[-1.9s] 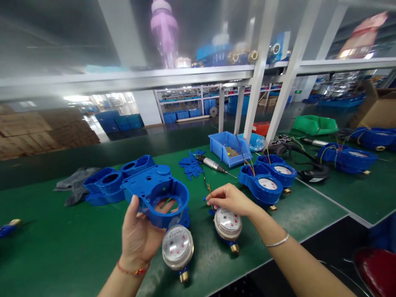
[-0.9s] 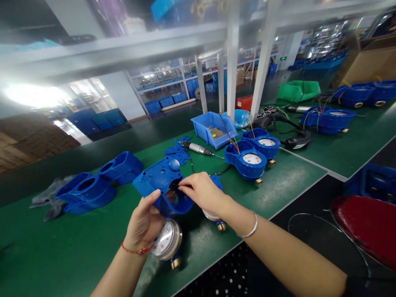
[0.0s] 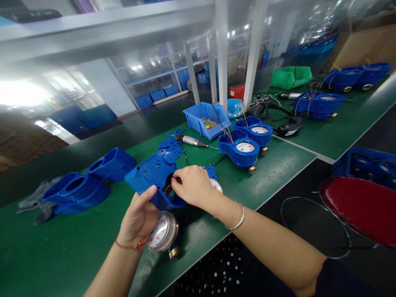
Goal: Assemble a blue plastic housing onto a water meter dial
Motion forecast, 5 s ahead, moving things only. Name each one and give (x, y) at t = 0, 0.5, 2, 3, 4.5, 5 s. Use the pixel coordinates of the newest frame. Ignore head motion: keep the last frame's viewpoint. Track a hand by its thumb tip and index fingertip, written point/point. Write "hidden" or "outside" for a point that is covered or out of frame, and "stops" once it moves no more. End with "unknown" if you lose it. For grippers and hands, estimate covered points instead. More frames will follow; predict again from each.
blue plastic meter housing: (153, 179) (169, 178) (188, 183) (197, 179) (199, 165) (202, 167)
water meter with white dial and wires: (215, 187) (215, 187) (215, 187) (215, 187) (199, 167) (203, 170)
left hand: (157, 184)/(158, 171) (178, 193)/(165, 170) (177, 180)/(177, 183) (180, 168)/(179, 174) (192, 181)/(201, 153) (200, 179)/(210, 155)
right hand: (175, 179)/(176, 184) (186, 180)/(186, 167) (192, 156)/(182, 174) (211, 170)/(210, 158) unknown

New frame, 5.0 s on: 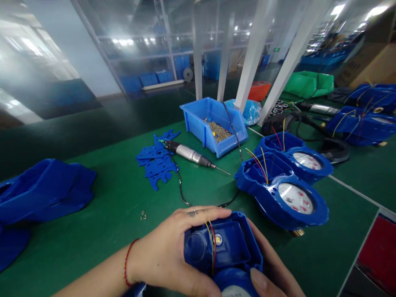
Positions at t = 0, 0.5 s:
blue plastic meter housing: (224, 257) (225, 272)
water meter with white dial and wires: (235, 292) outside
left hand: outside/(235, 216) (213, 275)/(221, 264)

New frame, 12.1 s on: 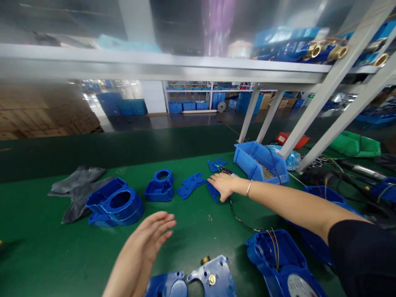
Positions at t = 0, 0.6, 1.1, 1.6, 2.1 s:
bunch of flat blue plastic plates: (214, 191) (208, 193) (197, 201) (193, 198) (185, 202)
left hand: (167, 219)/(172, 211) (208, 180)/(213, 183) (192, 190)/(189, 189) (187, 188)/(187, 185) (176, 192)/(177, 191)
right hand: (217, 198)/(209, 183) (210, 198)/(205, 186) (206, 172)/(207, 166) (196, 193)/(191, 191) (222, 163)/(224, 164)

